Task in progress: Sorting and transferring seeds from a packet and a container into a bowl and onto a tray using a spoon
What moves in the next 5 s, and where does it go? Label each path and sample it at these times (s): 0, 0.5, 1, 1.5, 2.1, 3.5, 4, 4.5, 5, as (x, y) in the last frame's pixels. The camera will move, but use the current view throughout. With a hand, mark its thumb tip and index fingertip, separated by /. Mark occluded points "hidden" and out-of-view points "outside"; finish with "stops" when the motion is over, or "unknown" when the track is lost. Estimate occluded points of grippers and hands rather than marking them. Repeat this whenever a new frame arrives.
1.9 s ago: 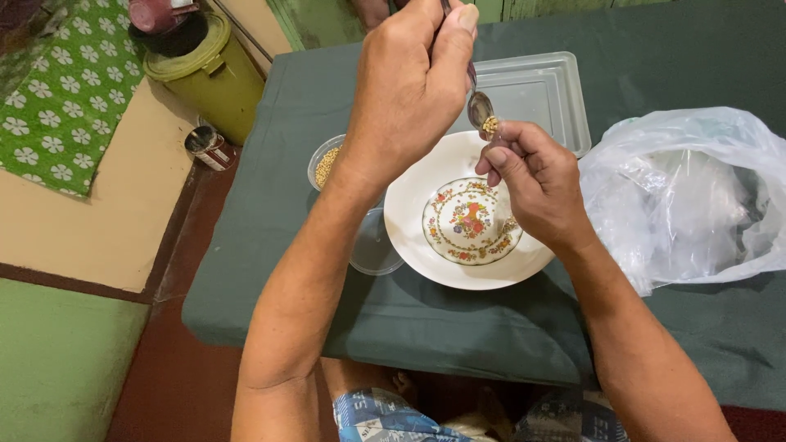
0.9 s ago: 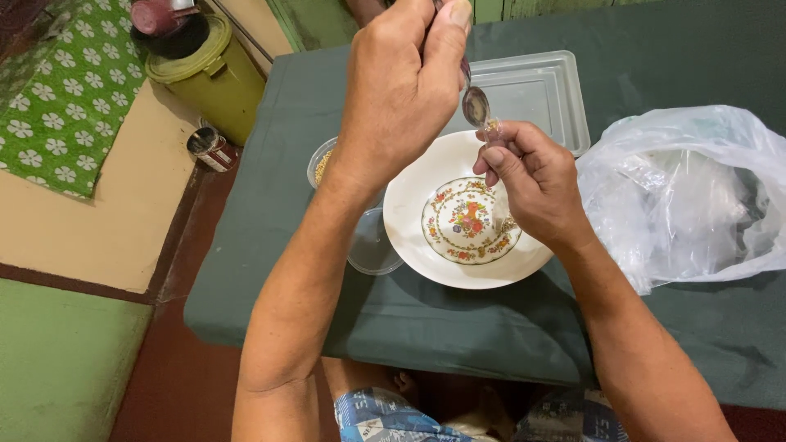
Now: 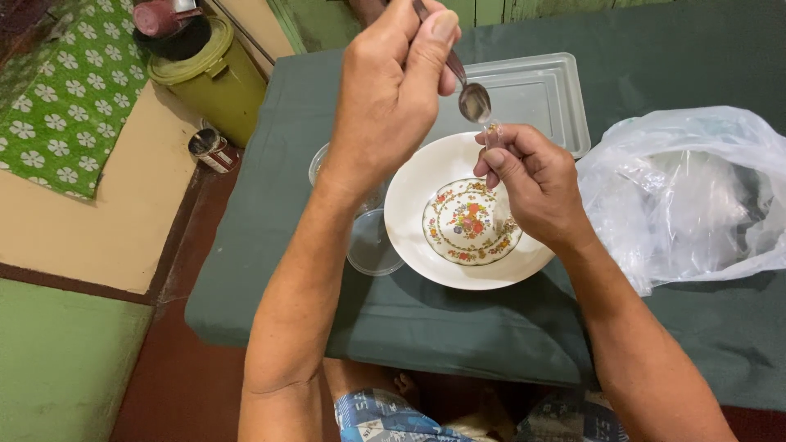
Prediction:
small metal spoon: (457, 68) (454, 70) (459, 75) (458, 83) (454, 82) (305, 140) (317, 149) stops
left hand: (443, 20)/(449, 47) (442, 27)/(445, 59) (446, 36)/(452, 69) (445, 49)/(454, 78) (438, 47)/(448, 76) (277, 123)/(293, 132) (296, 129)/(311, 140) (308, 132)/(316, 139) (294, 133)/(308, 140)

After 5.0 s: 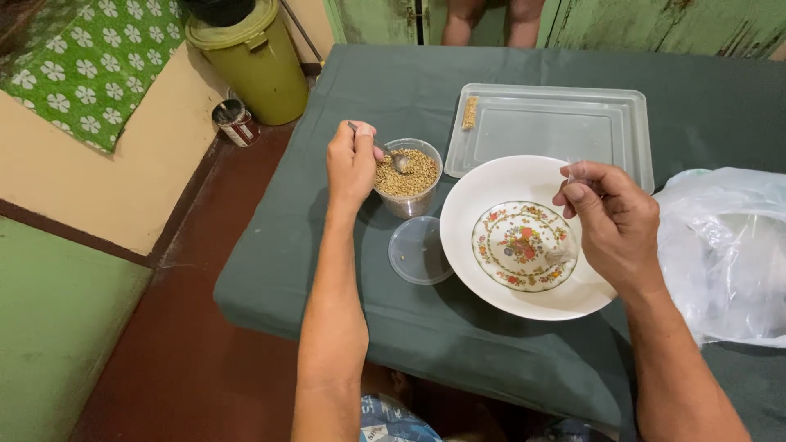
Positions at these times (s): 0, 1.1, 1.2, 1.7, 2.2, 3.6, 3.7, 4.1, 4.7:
small metal spoon: (381, 149) (404, 135) (422, 132) (505, 135) (516, 131) (596, 129) (602, 125) (599, 120) (545, 104)
narrow clear plastic seed packet: (564, 220) (562, 223) (560, 223) (559, 223) (558, 224) (564, 226) (566, 226) (566, 225) (580, 224)
left hand: (363, 129)/(374, 138) (382, 117)/(391, 119) (397, 111)/(407, 111) (482, 103)/(492, 117) (496, 95)/(504, 113) (611, 79)/(589, 110) (615, 74)/(592, 105) (613, 67)/(587, 96) (541, 67)/(539, 86)
right hand: (573, 183)/(566, 174) (564, 191)/(557, 177) (562, 192)/(555, 178) (559, 192)/(552, 183) (559, 191)/(553, 183) (566, 196)/(557, 182) (569, 194)/(559, 182) (567, 194)/(558, 179) (585, 185)/(572, 171)

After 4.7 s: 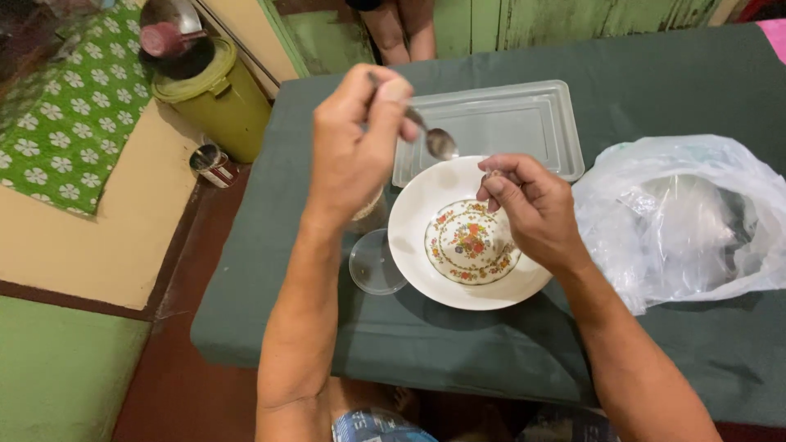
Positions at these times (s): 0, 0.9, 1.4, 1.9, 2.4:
small metal spoon: (415, 117) (332, 166) (337, 169) stops
narrow clear plastic seed packet: (497, 214) (504, 190) (497, 193) (500, 186) (492, 204)
left hand: (400, 87)/(407, 101) (306, 149)/(320, 158) (311, 152)/(324, 160) stops
right hand: (494, 178)/(482, 167) (511, 143)/(504, 136) (514, 152)/(500, 152) (517, 135)/(499, 129) (501, 161)/(496, 149)

